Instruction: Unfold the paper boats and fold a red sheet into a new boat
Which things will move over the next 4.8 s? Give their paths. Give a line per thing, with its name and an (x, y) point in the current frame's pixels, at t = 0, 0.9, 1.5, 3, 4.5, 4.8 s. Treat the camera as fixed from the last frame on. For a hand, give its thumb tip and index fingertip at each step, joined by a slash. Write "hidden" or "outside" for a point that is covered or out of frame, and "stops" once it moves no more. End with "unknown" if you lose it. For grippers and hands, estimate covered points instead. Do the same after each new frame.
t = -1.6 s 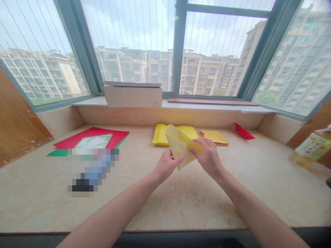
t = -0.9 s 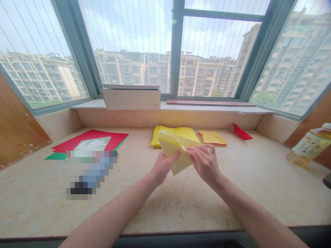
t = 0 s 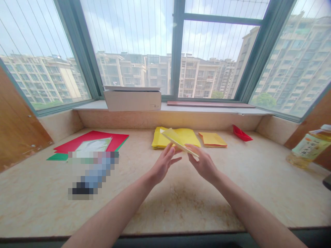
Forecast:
pale yellow folded paper boat: (178, 142) (184, 143) (177, 145) (179, 139) (167, 142) (168, 142)
left hand: (176, 148)/(180, 142) (184, 154)/(183, 144) (189, 161)/(189, 158) (182, 154)/(176, 144) (176, 151)/(179, 141) (176, 151)/(179, 144)
right hand: (190, 155)/(185, 147) (191, 150)/(191, 147) (187, 155)/(184, 147) (189, 152)/(185, 150) (184, 162)/(175, 153) (180, 164)/(178, 149)

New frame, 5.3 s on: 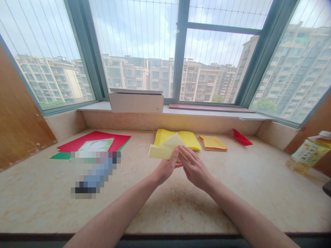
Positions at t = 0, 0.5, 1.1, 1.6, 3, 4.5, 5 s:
pale yellow folded paper boat: (168, 147) (168, 147) (168, 150) (169, 147) (169, 147) (185, 146) (187, 144)
left hand: (179, 150)/(183, 146) (175, 150)/(180, 143) (178, 153)/(183, 145) (176, 151)/(179, 142) (174, 152)/(179, 148) (170, 146)/(174, 147) (171, 146)/(170, 144)
right hand: (186, 163)/(177, 152) (190, 154)/(189, 145) (191, 153)/(191, 145) (192, 153)/(193, 153) (191, 155)/(185, 153) (202, 151)/(202, 154) (204, 148)/(202, 149)

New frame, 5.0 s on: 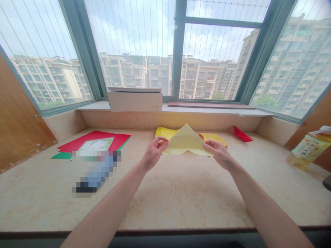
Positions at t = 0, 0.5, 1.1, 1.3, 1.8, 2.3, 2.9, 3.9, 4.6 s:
pale yellow folded paper boat: (187, 141) (188, 140) (181, 136) (184, 136) (185, 135) (184, 136) stops
left hand: (170, 144)/(169, 142) (173, 156)/(174, 142) (167, 140)/(170, 142) (168, 141)/(169, 140) (165, 139)/(163, 135) (169, 143)/(166, 134) (168, 144)/(168, 136) (166, 144)/(168, 144) (169, 146)/(170, 152)
right hand: (203, 145)/(201, 146) (207, 142)/(207, 141) (205, 143)/(201, 144) (206, 141)/(204, 142) (206, 139)/(204, 139) (197, 147)/(196, 145) (200, 145)/(196, 151) (200, 145)/(195, 149) (203, 142)/(202, 141)

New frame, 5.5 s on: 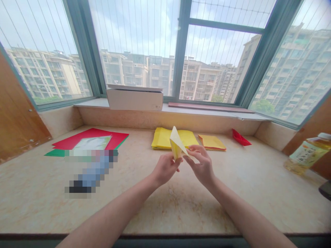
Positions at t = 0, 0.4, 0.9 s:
left hand: (183, 158)/(183, 162) (188, 165)/(191, 163) (183, 156)/(183, 162)
right hand: (186, 157)/(185, 152) (185, 162)/(180, 153) (193, 151)/(192, 141)

